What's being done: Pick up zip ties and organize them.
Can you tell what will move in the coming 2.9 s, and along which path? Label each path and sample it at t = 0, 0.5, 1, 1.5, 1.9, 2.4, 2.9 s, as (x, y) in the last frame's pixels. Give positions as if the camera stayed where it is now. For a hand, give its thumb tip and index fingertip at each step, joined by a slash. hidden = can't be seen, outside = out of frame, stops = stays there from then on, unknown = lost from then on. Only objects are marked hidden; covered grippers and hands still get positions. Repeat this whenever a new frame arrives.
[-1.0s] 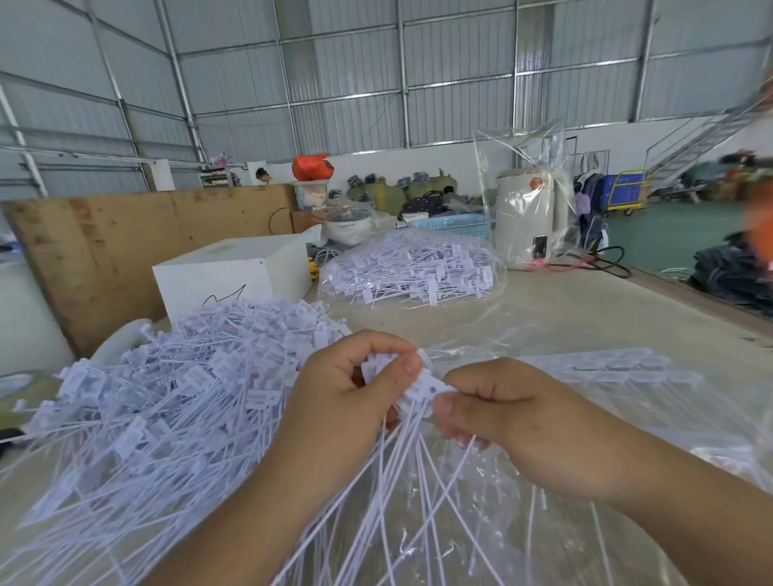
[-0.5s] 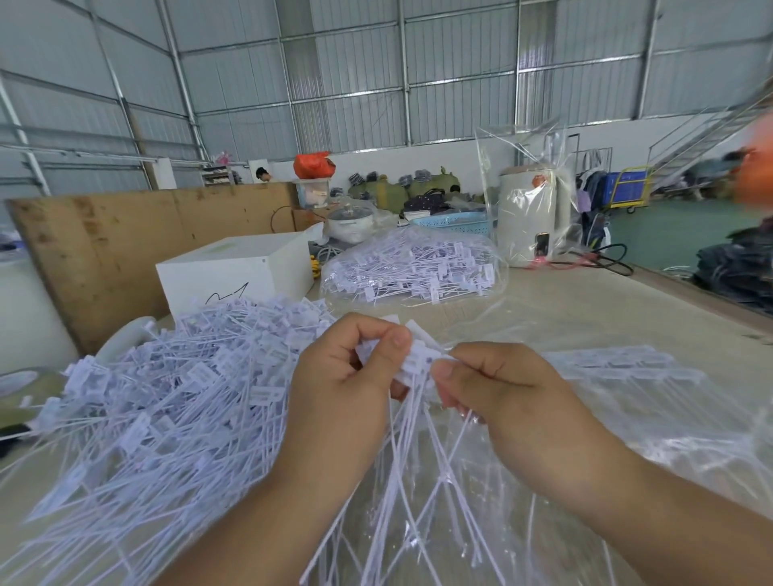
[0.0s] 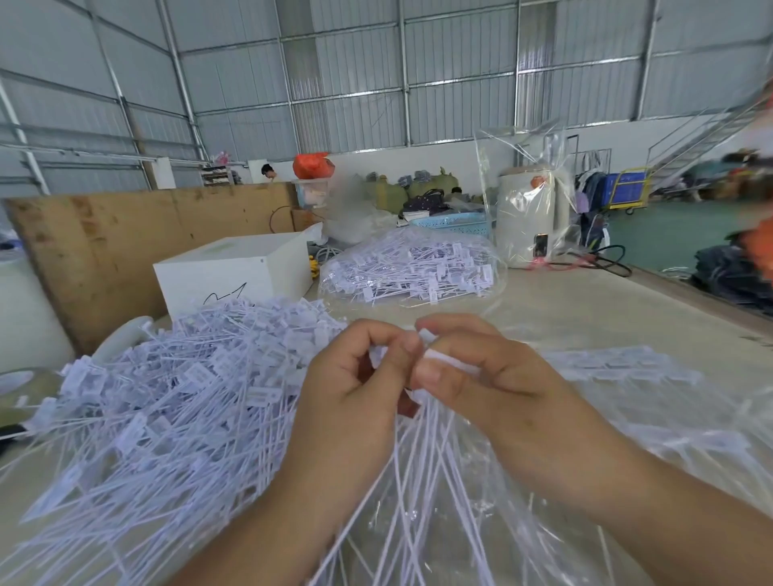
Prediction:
bunch of white zip ties: (423, 405) (454, 385) (433, 388) (310, 362) (348, 408) (361, 406) hidden
left hand: (425, 332)/(424, 352) (492, 408)/(458, 312) (470, 420)/(476, 351) (332, 343)/(310, 291) (380, 374)/(346, 325) (392, 375)/(367, 329) (374, 397)/(390, 337)
right hand: (414, 370)/(397, 392) (440, 347)/(440, 333) (435, 337)/(432, 292) (405, 510)/(399, 399) (409, 467)/(402, 390) (398, 448)/(395, 374) (402, 427)/(399, 348)

